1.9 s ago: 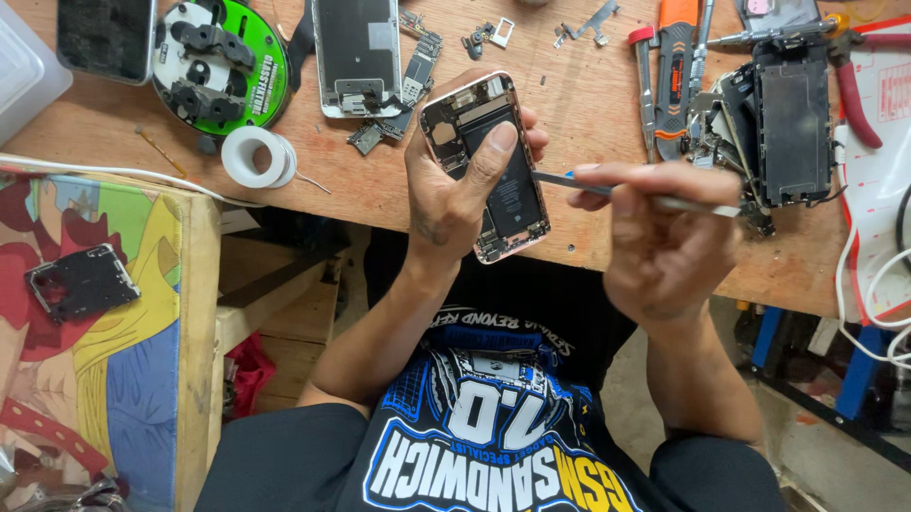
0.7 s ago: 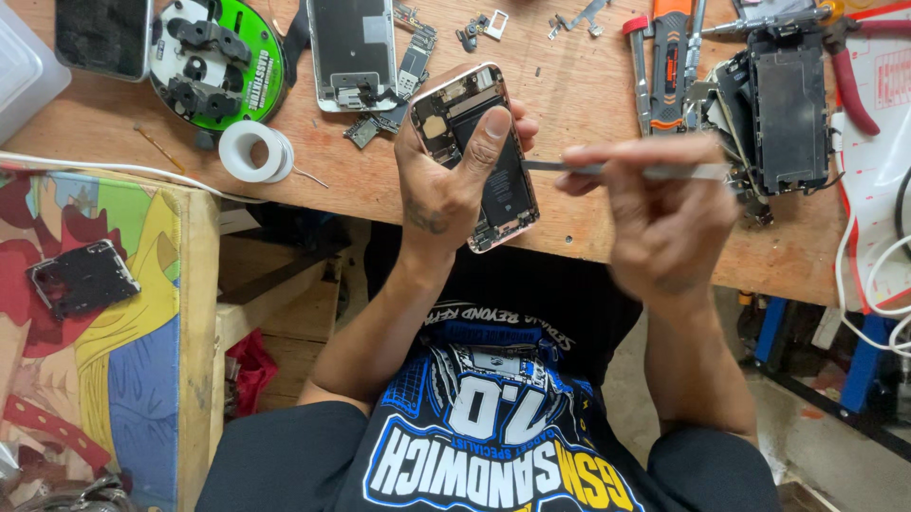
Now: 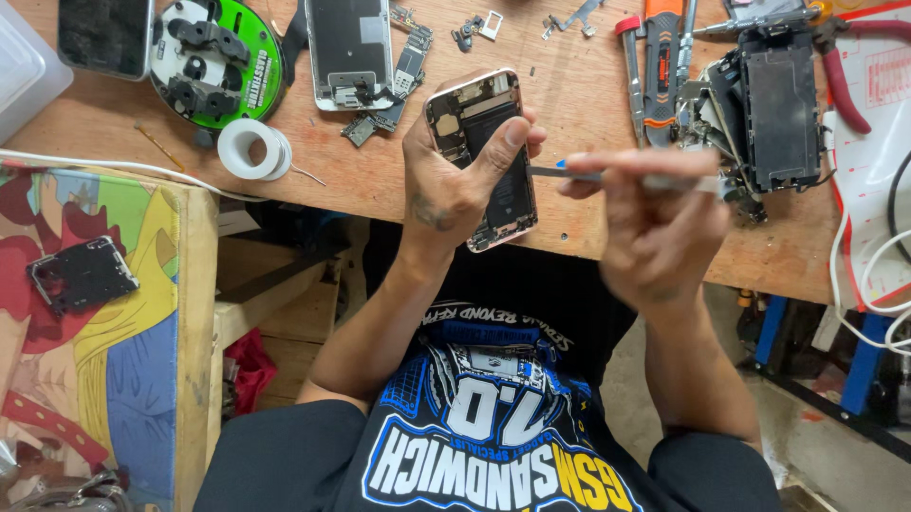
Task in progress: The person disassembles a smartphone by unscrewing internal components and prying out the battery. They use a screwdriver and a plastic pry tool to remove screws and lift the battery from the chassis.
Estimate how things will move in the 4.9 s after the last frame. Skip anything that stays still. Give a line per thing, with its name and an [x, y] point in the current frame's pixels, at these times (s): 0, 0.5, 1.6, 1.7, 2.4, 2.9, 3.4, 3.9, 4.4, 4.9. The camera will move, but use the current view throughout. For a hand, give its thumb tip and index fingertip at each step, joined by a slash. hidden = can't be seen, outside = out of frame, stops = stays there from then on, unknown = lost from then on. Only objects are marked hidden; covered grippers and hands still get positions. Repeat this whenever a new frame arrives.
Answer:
opened rose-gold smartphone chassis: [481, 159] [484, 154] [485, 160] [482, 160] [481, 160] [505, 155] [519, 137] [522, 147] [532, 152] [542, 155]
metal tweezers: [626, 179] [622, 185] [616, 151] [612, 151] [611, 151] [650, 176] [647, 200] [685, 159] [679, 152] [683, 164]
black phone battery: [498, 166] [501, 162] [502, 168] [499, 169] [499, 169] [521, 165] [532, 146] [534, 155] [538, 162] [542, 163]
left hand: [521, 123]/[520, 106] [531, 126]/[523, 107] [549, 149]/[529, 110] [542, 144]/[527, 113] [531, 139]/[526, 123] [521, 104]/[526, 126] [572, 137]/[523, 78] [568, 160]/[502, 76] [567, 176]/[507, 76] [586, 164]/[532, 93]
right hand: [612, 167]/[626, 159] [609, 171]/[626, 163] [633, 139]/[632, 128] [629, 143]/[632, 128] [622, 145]/[618, 132] [587, 185]/[586, 164] [580, 179]/[591, 162] [627, 147]/[635, 140] [617, 136]/[624, 131] [612, 143]/[621, 133]

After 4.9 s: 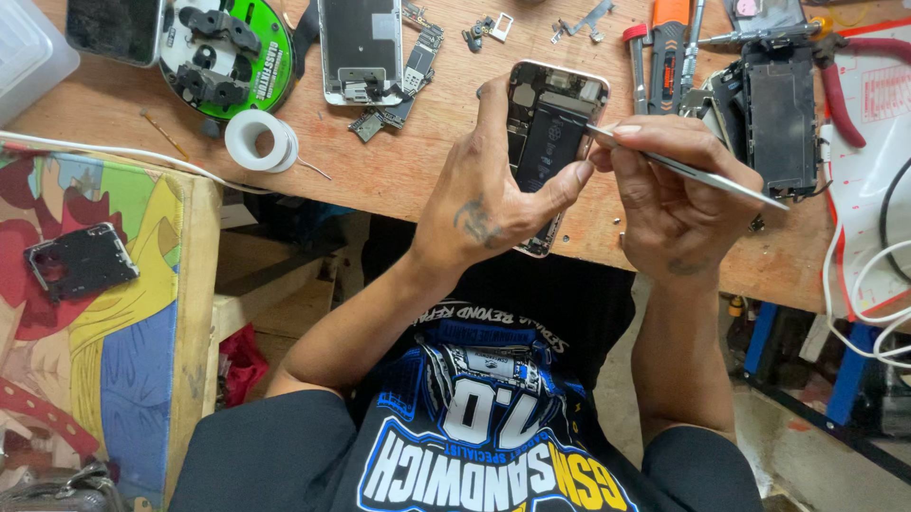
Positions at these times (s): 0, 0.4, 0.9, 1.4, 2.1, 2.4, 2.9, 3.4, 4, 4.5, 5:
opened rose-gold smartphone chassis: [548, 158] [545, 157] [541, 154] [523, 148] [521, 154] [523, 155] [521, 151] [518, 148] stops
metal tweezers: [686, 168] [686, 144] [652, 156] [772, 94] [617, 154] [616, 144] [609, 146] [606, 144] [599, 146] [600, 153] [598, 156]
black phone battery: [548, 165] [544, 161] [538, 158] [518, 154] stops
left hand: [591, 167]/[539, 98] [577, 171]/[536, 103] [581, 161]/[528, 95] [557, 141]/[537, 86] [560, 156]/[536, 80] [560, 158]/[541, 84] [560, 152]/[537, 84] [561, 147]/[534, 87] [558, 145]/[529, 93] [559, 155]/[533, 96] [552, 154]/[529, 96]
right hand: [617, 147]/[627, 137] [603, 144]/[610, 128] [578, 145]/[590, 124] [675, 94]/[663, 118] [621, 173]/[612, 142] [621, 166]/[594, 129] [614, 169]/[586, 123] [608, 177]/[588, 129] [605, 182]/[598, 157] [607, 180]/[596, 146] [609, 206]/[605, 166]

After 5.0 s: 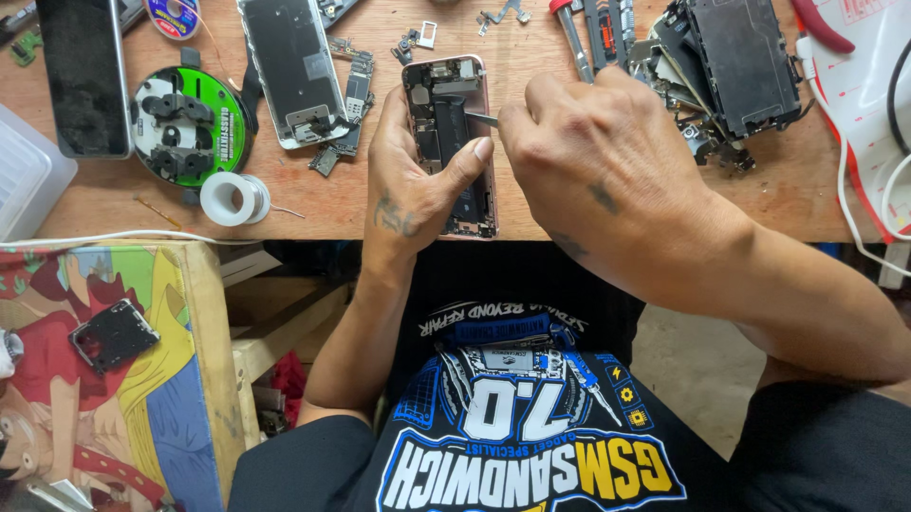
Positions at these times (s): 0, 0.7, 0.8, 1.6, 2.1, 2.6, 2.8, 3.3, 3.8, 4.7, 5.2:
right hand: [556, 181]/[534, 142] [552, 174]/[530, 134] [555, 176]/[536, 140] [553, 172]/[530, 135] [551, 182]/[530, 137] [535, 141]/[516, 122] [536, 135]/[508, 111] [550, 154]/[526, 127] [551, 176]/[502, 123] [553, 187]/[502, 127] [541, 178]/[513, 129]

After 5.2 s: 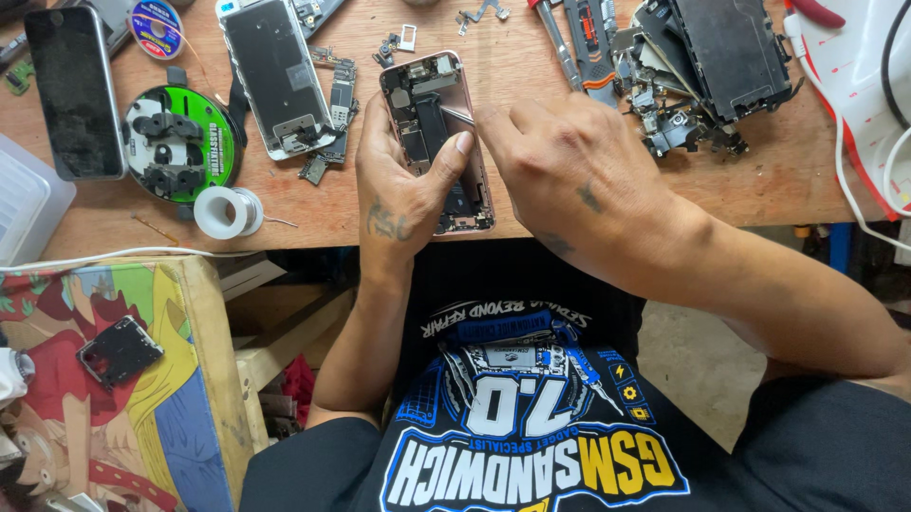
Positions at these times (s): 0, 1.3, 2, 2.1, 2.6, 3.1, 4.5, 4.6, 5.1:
metal tweezers: [494, 131] [487, 134] [493, 141] [493, 140] [493, 135] [491, 134] [492, 116] [493, 116] [493, 107]
right hand: [529, 173]/[495, 126] [485, 155]/[477, 127] [484, 152]/[488, 117] [487, 153]/[488, 118] [486, 144]/[493, 113] [489, 135]/[508, 140] [497, 121]/[502, 124] [498, 118]/[500, 124] [500, 109]/[502, 116]

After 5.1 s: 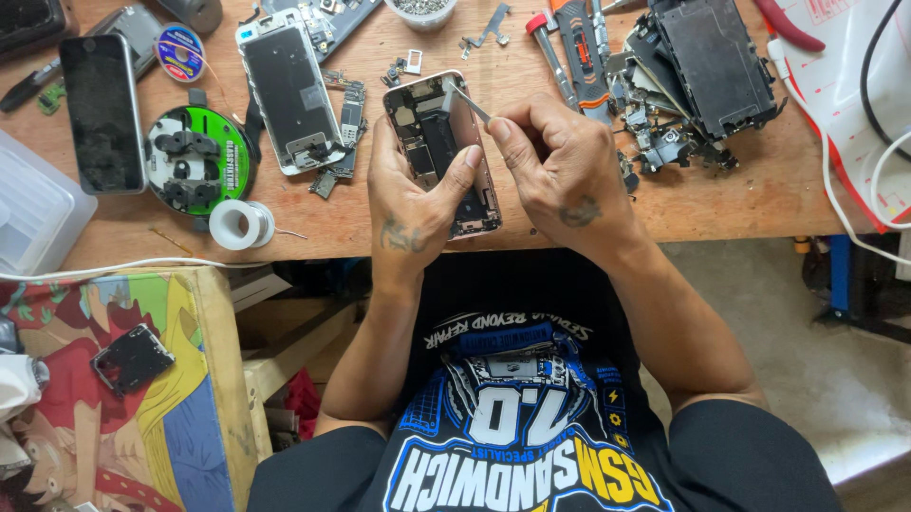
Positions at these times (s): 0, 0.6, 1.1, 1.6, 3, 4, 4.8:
metal tweezers: [492, 122] [499, 123] [499, 128] [506, 112] [536, 98] [516, 124] [510, 130]
white stretchy adhesive strip: [447, 101] [451, 103] [452, 111] [455, 102] [472, 92] [465, 104] [459, 109]
right hand: [499, 124]/[501, 131] [483, 121]/[502, 129] [492, 120]/[499, 121] [497, 112]/[510, 114] [529, 94]/[534, 100] [502, 134]/[509, 131] [496, 130]/[505, 132]

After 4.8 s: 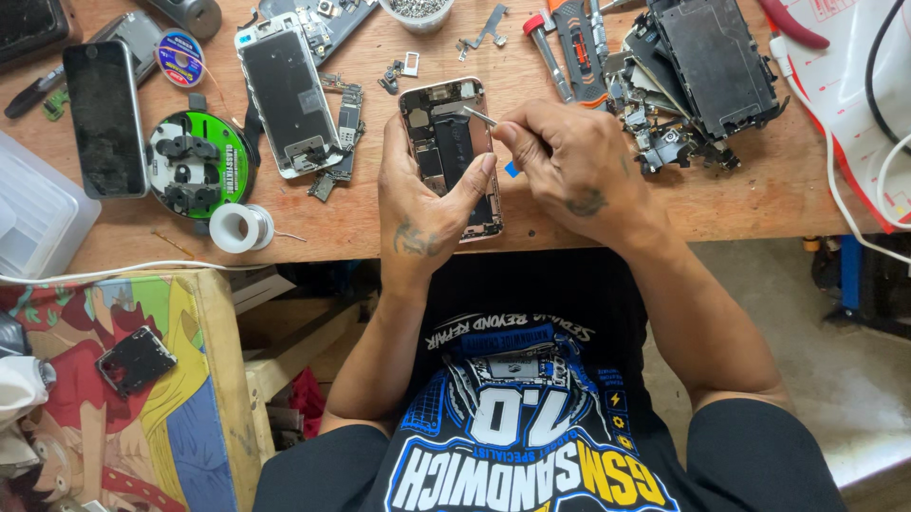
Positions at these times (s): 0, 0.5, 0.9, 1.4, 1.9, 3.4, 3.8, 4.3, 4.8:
metal tweezers: [510, 131] [515, 128] [529, 112] [540, 105] [563, 85] hidden [568, 111] [519, 135] [522, 124]
white stretchy adhesive strip: [458, 111] [469, 110] [481, 102] [486, 99] [503, 90] [536, 70] [491, 115] [473, 122] [478, 116]
right hand: [496, 131]/[506, 134] [500, 123]/[510, 124] [518, 108]/[524, 115] [529, 100]/[535, 110] [555, 81]/[556, 95] outside/[671, 2] [536, 97]/[542, 105] [513, 143]/[517, 141] [508, 133]/[512, 129]

